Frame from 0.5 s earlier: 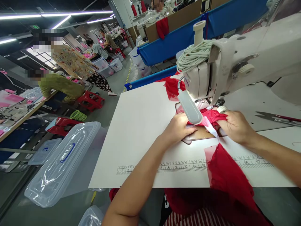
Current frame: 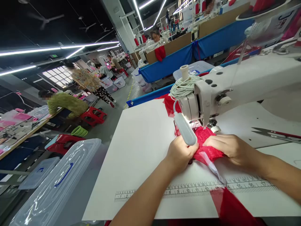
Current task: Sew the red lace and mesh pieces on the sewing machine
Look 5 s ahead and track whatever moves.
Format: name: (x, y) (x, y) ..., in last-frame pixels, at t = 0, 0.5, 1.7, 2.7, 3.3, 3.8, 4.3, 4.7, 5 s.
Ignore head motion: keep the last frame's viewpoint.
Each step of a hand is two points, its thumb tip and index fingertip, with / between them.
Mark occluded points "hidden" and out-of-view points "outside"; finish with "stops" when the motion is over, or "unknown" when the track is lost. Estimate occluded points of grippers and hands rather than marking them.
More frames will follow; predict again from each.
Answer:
red lace piece with white lining: (206, 146) (208, 154) (207, 150) (208, 150) (206, 147) (206, 146) (205, 145) (204, 144) (201, 140)
left hand: (196, 144)/(195, 152) (196, 157)/(200, 146) (220, 178)/(200, 143) (218, 174)/(199, 142) (216, 167)/(198, 139) (219, 172)/(199, 142) (210, 161)/(198, 140) (191, 146)/(201, 144) (190, 143)/(197, 144)

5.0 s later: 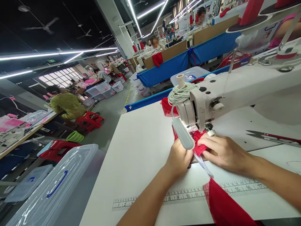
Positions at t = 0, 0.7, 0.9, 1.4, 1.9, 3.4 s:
left hand: (188, 147)/(195, 147) (190, 144)/(195, 148) (200, 150)/(197, 149) (188, 146)/(196, 148) (195, 152)/(197, 155) (216, 174)/(200, 146)
right hand: (204, 147)/(199, 148) (203, 144)/(201, 149) (204, 146)/(203, 153) (207, 144)/(212, 154) (203, 152)/(201, 152) (214, 146)/(210, 153)

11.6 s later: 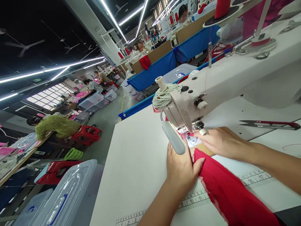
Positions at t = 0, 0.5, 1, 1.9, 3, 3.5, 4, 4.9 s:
red mesh piece: (228, 191) (214, 179) (229, 198) (233, 205) (232, 203) (233, 182) (234, 188) (235, 189)
red and black thread snips: (270, 125) (270, 125) (270, 125) (270, 125) (270, 125) (270, 125) (249, 131) (210, 142)
left hand: (202, 156)/(188, 137) (184, 152)/(187, 138) (198, 174)/(195, 184) (214, 183)/(200, 162) (212, 180)/(215, 168) (213, 177)/(198, 151) (218, 178)/(201, 154) (213, 179)/(205, 159)

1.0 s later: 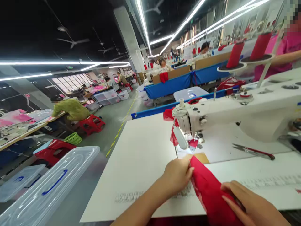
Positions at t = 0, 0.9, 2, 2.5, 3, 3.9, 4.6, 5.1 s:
red mesh piece: (211, 191) (212, 195) (210, 185) (216, 185) (216, 190) (217, 190) (208, 196) (205, 190)
red and black thread snips: (254, 152) (254, 152) (254, 152) (254, 152) (237, 152) (206, 153) (206, 172) (207, 172)
left hand: (191, 172)/(188, 177) (201, 175)/(194, 165) (201, 166)/(205, 165) (202, 180)/(195, 157) (206, 180)/(197, 161) (202, 180)/(199, 164) (200, 173)/(189, 155) (182, 146)/(181, 143)
right hand: (227, 196)/(223, 198) (222, 192)/(222, 197) unknown

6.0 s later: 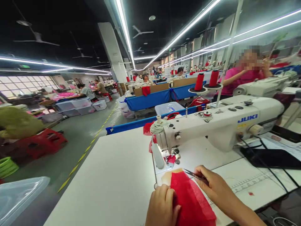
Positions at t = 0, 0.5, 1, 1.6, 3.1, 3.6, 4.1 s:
red mesh piece: (190, 200) (185, 198) (180, 196) (178, 196) (182, 213) (197, 208) (179, 215)
red and black thread snips: (197, 176) (216, 160) (220, 163) stops
right hand: (195, 176)/(197, 179) (218, 161)/(215, 159) (181, 189)/(180, 190) (182, 190)/(181, 196) unknown

